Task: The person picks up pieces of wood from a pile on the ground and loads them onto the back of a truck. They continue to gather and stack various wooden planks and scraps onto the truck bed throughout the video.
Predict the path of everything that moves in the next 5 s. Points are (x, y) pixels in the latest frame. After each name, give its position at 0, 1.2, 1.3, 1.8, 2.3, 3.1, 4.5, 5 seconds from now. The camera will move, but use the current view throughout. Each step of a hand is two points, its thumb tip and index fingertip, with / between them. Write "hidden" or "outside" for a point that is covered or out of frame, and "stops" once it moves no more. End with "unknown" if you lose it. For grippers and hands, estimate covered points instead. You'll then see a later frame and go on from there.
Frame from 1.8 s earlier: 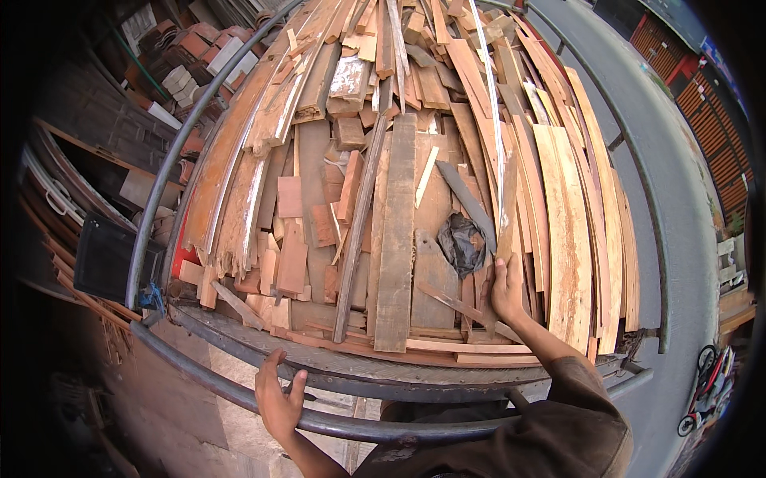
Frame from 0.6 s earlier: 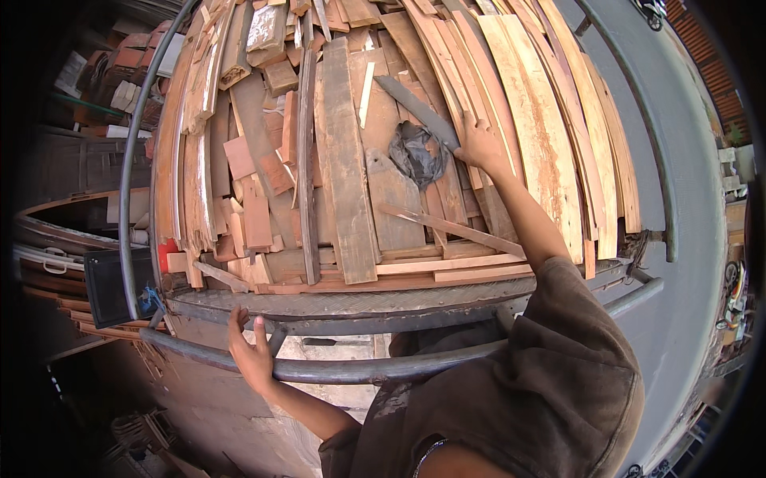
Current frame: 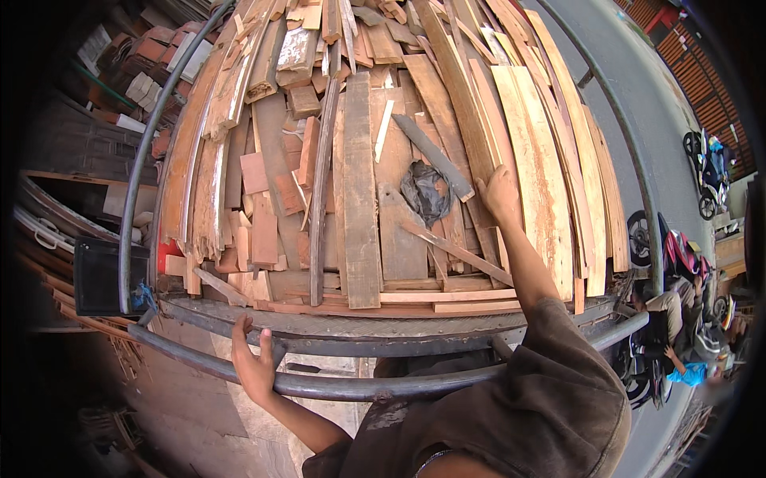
tan wooden plank: (462, 90) outside outside hidden hidden hidden hidden hidden
thin pale wood strip: hidden (476, 118) (476, 118) (476, 118) (518, 144) hidden (488, 172) (477, 147)
thin gray-brown batten: hidden hidden hidden (475, 72) (475, 72) (470, 85) (512, 132) (512, 132)
left hand: (267, 332)/(243, 317) (279, 330)/(255, 315) (278, 320)/(254, 306) (273, 332)/(250, 318) (262, 332)/(240, 320) (260, 331)/(238, 320) (266, 333)/(243, 319) (273, 335)/(249, 320)
right hand: (481, 176)/(501, 173) (433, 25)/(457, 39) outside (473, 204)/(489, 186) (488, 210)/(493, 192) (466, 129)/(481, 124) (484, 177)/(494, 159) (485, 167)/(494, 143)

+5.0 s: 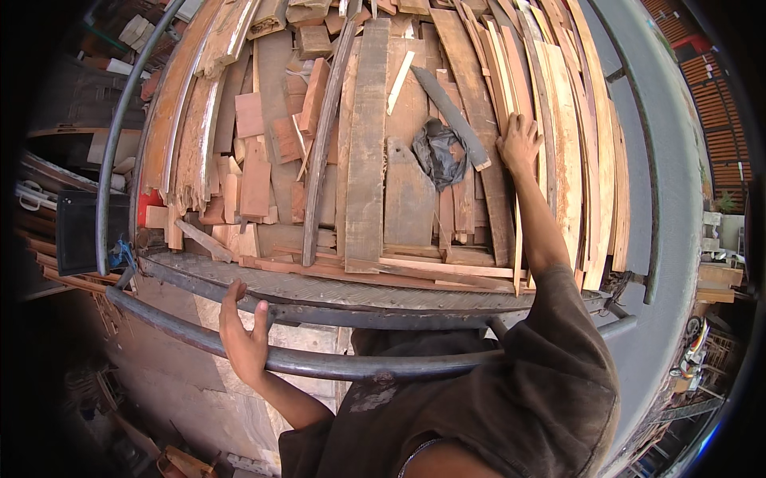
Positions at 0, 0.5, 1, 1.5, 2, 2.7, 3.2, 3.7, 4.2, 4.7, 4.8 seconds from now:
tapered brown wood strip: (443, 278) (443, 278) (443, 278) (461, 216) (428, 151) (422, 150) (431, 148) (424, 145) (403, 122) (407, 105) (407, 105)
reddish wooden slat: (494, 84) (503, 80) (506, 88) (474, 97) (400, 82) (398, 74) stops
right hand: (502, 137)/(516, 115) (507, 134)/(521, 112) (509, 118)/(524, 112) (468, 110)/(467, 125) (403, 126)/(420, 121) (390, 122)/(403, 121) (411, 135)/(433, 125) (418, 139)/(425, 139) (406, 92)/(409, 94) (400, 158)/(418, 155) (400, 151)/(414, 152)

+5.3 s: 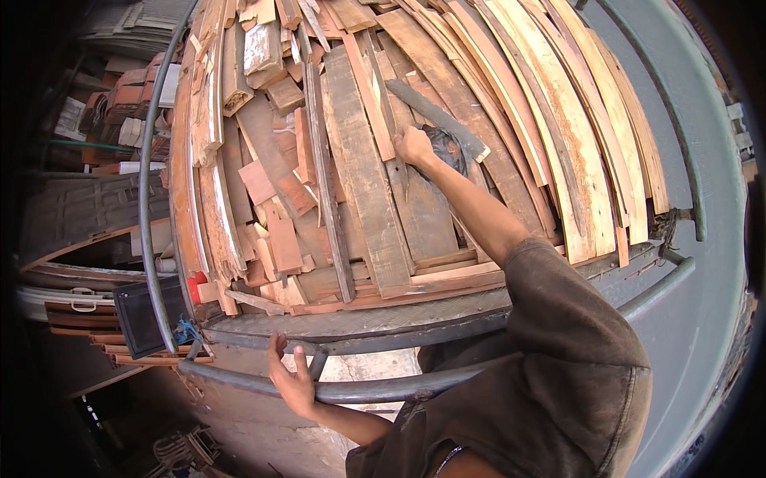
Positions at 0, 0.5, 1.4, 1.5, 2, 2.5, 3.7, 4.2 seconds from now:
tapered brown wood strip: (389, 119) (397, 120) (398, 168) stops
pale yellow wooden slat: (505, 98) (505, 98) (495, 90) (477, 108) (397, 116) (383, 106) (377, 95) (377, 95)
long dark gray strip: hidden hidden hidden hidden (499, 71) (499, 71) (506, 68) (434, 150)
left hand: (299, 346)/(275, 335) (287, 347)/(267, 337) (279, 350)/(259, 339) stops
right hand: (397, 135)/(405, 138) (393, 137)/(405, 138) (491, 93)/(499, 91) (477, 105)/(484, 104) (396, 138)/(415, 112) (380, 139)/(396, 111) (510, 92)/(514, 80) (418, 117)/(414, 130)

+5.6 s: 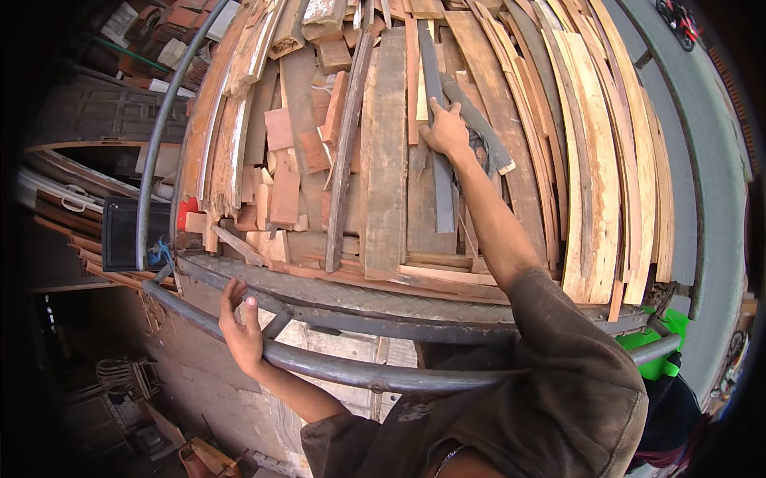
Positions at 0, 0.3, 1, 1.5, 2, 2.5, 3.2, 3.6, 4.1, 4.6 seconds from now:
long dark gray strip: (438, 125) (421, 106) (425, 104) (454, 80) stops
short wide wood offcut: hidden hidden hidden hidden (531, 86) (531, 88) (535, 94) (491, 42) (509, 37) (462, 182)
right hand: (422, 128)/(436, 97) (406, 104)/(430, 76) (419, 194)/(407, 169) (465, 106)/(478, 80) (539, 129)/(531, 106) (544, 118)/(533, 103) (550, 130)/(530, 94) (491, 59)/(495, 29) (518, 57)/(520, 46) (501, 209)/(477, 187)

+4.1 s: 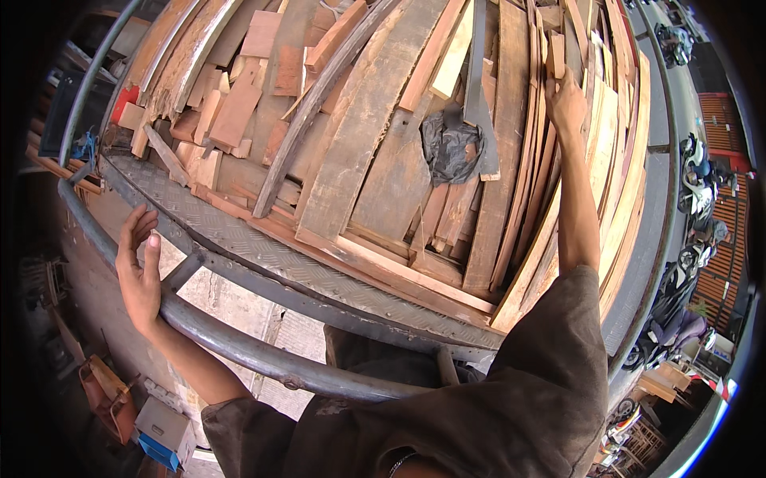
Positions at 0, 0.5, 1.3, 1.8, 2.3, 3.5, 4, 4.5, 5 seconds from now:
short wide wood offcut: (557, 57) (446, 175) (430, 122) (443, 103) (441, 111) stops
long weathered brown board: (512, 131) (512, 131) (512, 131) (512, 131) (512, 131) (512, 131) (512, 131) (512, 131) (523, 143)
left hand: (153, 232)/(143, 208) (155, 228)/(145, 204) (153, 227)/(143, 201) (149, 229)/(141, 201) (148, 225)/(141, 200) (152, 224)/(144, 197) (154, 225)/(145, 199) (151, 227)/(143, 199) (170, 228)/(154, 199)
right hand: (554, 79)/(562, 71) (470, 217)/(458, 186) (416, 170)/(422, 140) (431, 126)/(439, 116) (464, 130)/(485, 115) (524, 143)/(540, 144) (537, 145)/(542, 131) (521, 169)/(539, 126) (476, 213)/(503, 184)

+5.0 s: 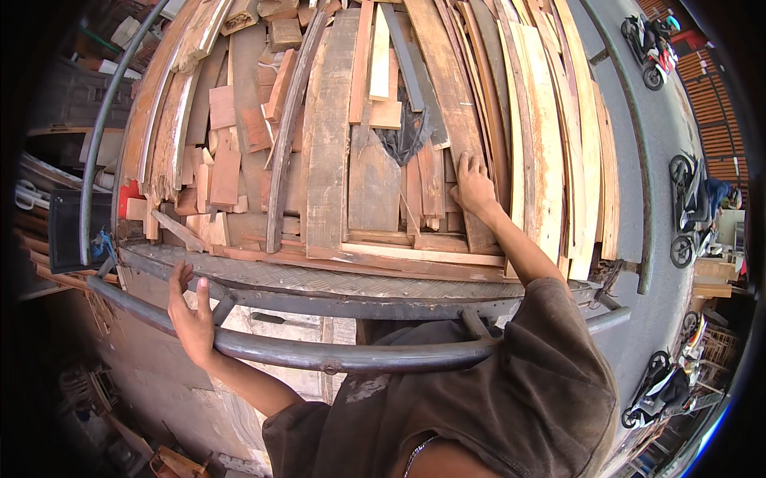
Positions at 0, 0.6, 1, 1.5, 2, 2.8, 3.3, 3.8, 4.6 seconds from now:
left hand: (200, 282)/(181, 265) (223, 292)/(198, 268) (237, 309)/(207, 276) (237, 310)/(208, 275) (199, 305)/(178, 282) (188, 304)/(171, 279) (192, 304)/(174, 280) (196, 304)/(178, 283) (209, 309)/(184, 285)
right hand: (454, 186)/(465, 151) (463, 167)/(468, 137) (474, 167)/(483, 145) (477, 156)/(483, 139) (472, 152)/(476, 145) (441, 166)/(473, 148) (435, 182)/(465, 163) (516, 189)/(543, 163) (372, 186)/(373, 163)

